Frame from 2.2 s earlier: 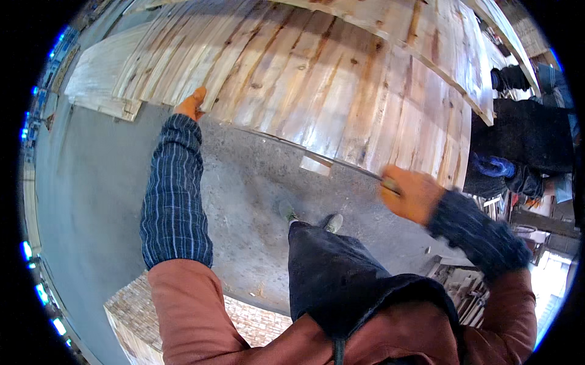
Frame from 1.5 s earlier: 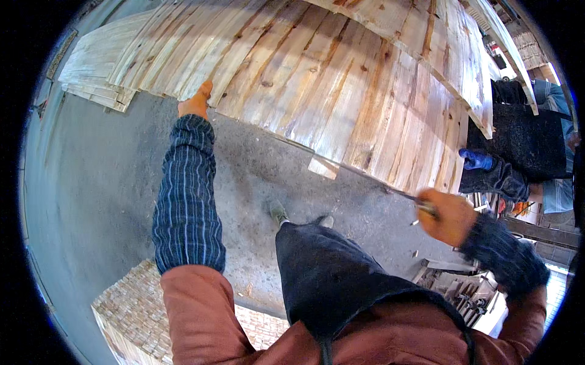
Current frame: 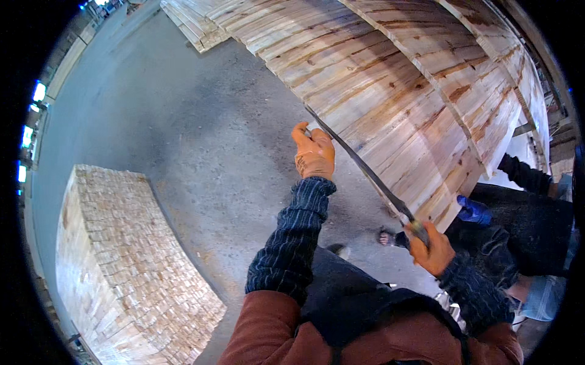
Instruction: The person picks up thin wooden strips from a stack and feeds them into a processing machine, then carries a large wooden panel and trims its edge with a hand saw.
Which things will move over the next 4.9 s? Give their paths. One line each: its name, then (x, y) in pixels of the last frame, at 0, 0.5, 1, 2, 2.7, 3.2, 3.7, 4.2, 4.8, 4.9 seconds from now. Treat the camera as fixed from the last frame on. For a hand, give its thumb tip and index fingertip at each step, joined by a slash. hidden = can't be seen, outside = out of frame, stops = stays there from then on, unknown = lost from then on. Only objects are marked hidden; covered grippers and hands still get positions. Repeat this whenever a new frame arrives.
narrow-bladed hand saw: (373, 178) (375, 182) (378, 183) (371, 182) (333, 127) (330, 124) (326, 127) (330, 132) (373, 184) (372, 180)
left hand: (316, 131)/(304, 127) (310, 129)/(297, 122) (313, 131)/(298, 123) (312, 130)/(299, 120) (316, 129)/(303, 121) (315, 128)/(302, 118) (311, 128)/(300, 119) stops
right hand: (410, 237)/(411, 221) (408, 238)/(410, 226) (405, 237)/(407, 227) (403, 231)/(404, 224) (367, 178)/(374, 179) (360, 175)/(367, 175) (359, 177)/(369, 181) (363, 181)/(369, 182) (402, 235)/(404, 235) (403, 229)/(405, 226)

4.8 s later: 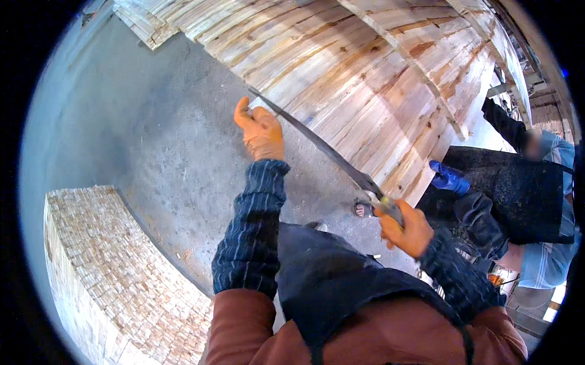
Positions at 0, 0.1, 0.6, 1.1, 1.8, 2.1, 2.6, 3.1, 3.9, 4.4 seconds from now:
narrow-bladed hand saw: (335, 158) (332, 154) (331, 150) (333, 161) (290, 106) (333, 159) (331, 162) (336, 161) (282, 97) (280, 92)
small pale wood end piece: (258, 106) (262, 104) (265, 103) (263, 105) (272, 102) (262, 104) (260, 105) (259, 104) (271, 100) (274, 99)
left hand: (260, 110)/(244, 101) (262, 110)/(244, 100) (264, 110)/(249, 101) (264, 109)/(249, 99) (267, 106)/(255, 97) (261, 108)/(249, 100) (258, 110)/(247, 102) (259, 108)/(244, 100) (265, 107)/(251, 97) (273, 107)/(258, 97)
right hand: (373, 212)/(376, 210) (373, 205)/(376, 201) (372, 207)/(375, 200) (373, 214)/(376, 205) (330, 156)/(342, 158) (379, 223)/(382, 215) (372, 219)/(376, 211) (383, 225)/(386, 221) (313, 143)/(327, 148) (314, 143)/(328, 145)

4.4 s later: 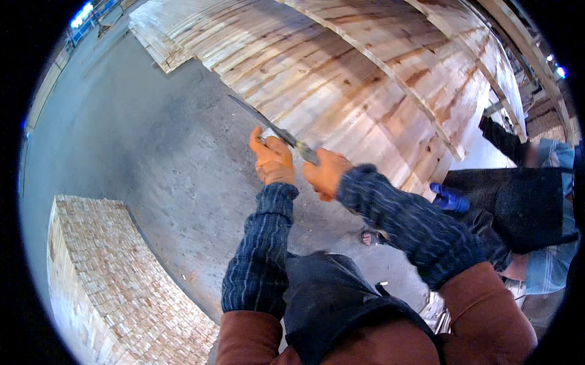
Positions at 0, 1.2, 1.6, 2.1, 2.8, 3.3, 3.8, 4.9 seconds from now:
narrow-bladed hand saw: (273, 128) (282, 152) (272, 127) (281, 141) (276, 145) (271, 131) (278, 136) (276, 143)
small pale wood end piece: (269, 134) (252, 139) (268, 135) (265, 138) (255, 139) (264, 136) (265, 135) (257, 138)
left hand: (269, 141)/(254, 133) (255, 142)/(239, 133) (265, 140)/(251, 131) (264, 142)/(250, 133) (259, 143)/(244, 134) (260, 138)/(247, 129) (263, 142)/(250, 133) (259, 143)/(245, 134)
right hand: (307, 172)/(320, 173) (328, 198)/(339, 200) (304, 172)/(318, 176) (322, 182)/(335, 188) (322, 195)/(335, 196) (307, 177)/(320, 184) (315, 184)/(328, 185) (313, 187)/(328, 187)

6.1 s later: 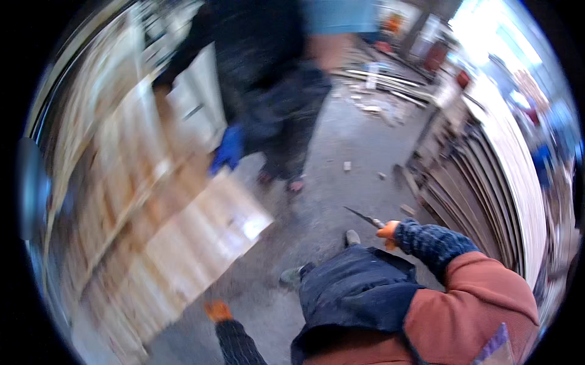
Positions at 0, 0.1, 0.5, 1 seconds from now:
narrow-bladed hand saw: (367, 219) (382, 217) (471, 165) hidden
left hand: (209, 300)/(213, 303) (247, 298)/(244, 300) (312, 279)/(311, 282) (321, 289)/(319, 291)
right hand: (383, 236)/(389, 239) (390, 237)/(393, 240) (460, 202)/(463, 196) (464, 162)/(473, 157)

